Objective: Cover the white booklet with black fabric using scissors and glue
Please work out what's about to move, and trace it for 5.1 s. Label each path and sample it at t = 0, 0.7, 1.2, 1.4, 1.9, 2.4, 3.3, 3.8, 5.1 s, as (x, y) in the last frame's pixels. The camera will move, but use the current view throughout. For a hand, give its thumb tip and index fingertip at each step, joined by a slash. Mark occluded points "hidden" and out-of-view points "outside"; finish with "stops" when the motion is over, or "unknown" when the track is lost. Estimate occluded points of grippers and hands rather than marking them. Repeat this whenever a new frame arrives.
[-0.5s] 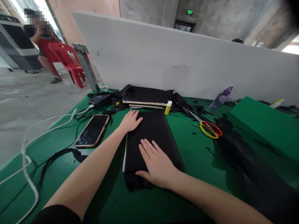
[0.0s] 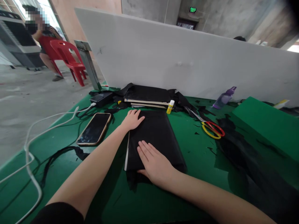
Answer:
black fabric sheet: (153, 144) (152, 143) (154, 152) stops
left hand: (144, 117)/(140, 110) (143, 117)/(139, 110) (143, 117)/(139, 110) (144, 117)/(138, 109) (142, 113)/(133, 107) (142, 116)/(134, 110) stops
right hand: (136, 171)/(138, 148) (137, 169)/(134, 152) (136, 188)/(133, 154) (133, 193)/(134, 153) (130, 206)/(130, 157) (165, 136)/(163, 129) (171, 139)/(166, 133) (170, 139)/(170, 127) (175, 139)/(179, 135)

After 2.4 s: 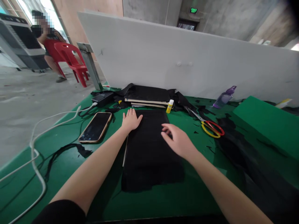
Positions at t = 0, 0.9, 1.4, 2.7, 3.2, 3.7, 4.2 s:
right hand: (163, 134)/(162, 127) (170, 137)/(165, 132) (169, 137)/(169, 126) (174, 137)/(178, 133) (155, 154)/(161, 132) (155, 154)/(159, 132) (150, 118)/(157, 110)

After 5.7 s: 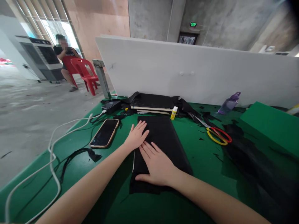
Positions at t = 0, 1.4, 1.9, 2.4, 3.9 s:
black fabric sheet: (160, 152) (160, 152) (160, 152) (160, 152) (155, 144)
yellow glue stick: (174, 113) (175, 112) (186, 115) (190, 131) (167, 144)
left hand: (147, 130)/(147, 124) (134, 137)/(136, 128) (134, 139)/(137, 128) (130, 167)/(146, 154) (145, 156)/(147, 159)
right hand: (135, 180)/(140, 146) (173, 118)/(171, 113) (182, 116)/(187, 113) (191, 128)/(191, 131) (168, 145)/(166, 140)

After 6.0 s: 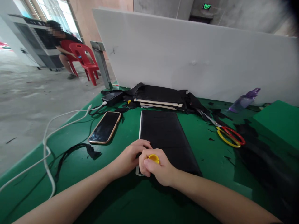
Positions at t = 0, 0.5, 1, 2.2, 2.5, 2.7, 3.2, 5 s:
yellow glue stick: (153, 161) (147, 155) (148, 157) (149, 156) (149, 155) (150, 155) (153, 161) (160, 167)
right hand: (143, 162)/(148, 171) (140, 161)/(147, 166) (141, 162)/(149, 168) (140, 160)/(148, 167) (140, 158)/(149, 165) (142, 158)/(149, 165) (145, 168)/(157, 176) (151, 157)/(159, 167)

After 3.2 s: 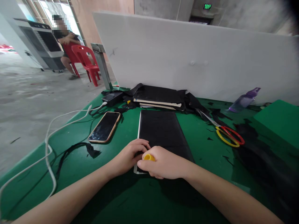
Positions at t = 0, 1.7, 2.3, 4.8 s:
yellow glue stick: (149, 159) (155, 162) (151, 163) (149, 159)
right hand: (141, 166)/(153, 173) (145, 154)/(154, 164) (145, 167)/(141, 166) (136, 146)/(144, 158)

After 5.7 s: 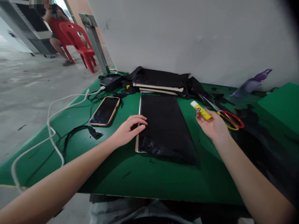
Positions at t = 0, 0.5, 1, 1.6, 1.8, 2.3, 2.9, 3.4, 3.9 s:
yellow glue stick: (201, 110) (202, 112) (187, 110) stops
left hand: (145, 127)/(147, 125) (140, 126)/(141, 120) (141, 129)/(143, 124) (138, 135)/(143, 132) (138, 138)/(143, 136) (139, 143)/(144, 142) (141, 141)/(145, 141) (140, 137)/(146, 135) (142, 128)/(140, 120)
right hand: (207, 111)/(206, 111) (196, 115)/(203, 106) (203, 112)/(212, 104) (161, 152)/(164, 150) (163, 153)/(165, 151) (166, 148)/(167, 149) (170, 148)/(167, 146) (170, 142)/(166, 142) (167, 144)/(163, 143)

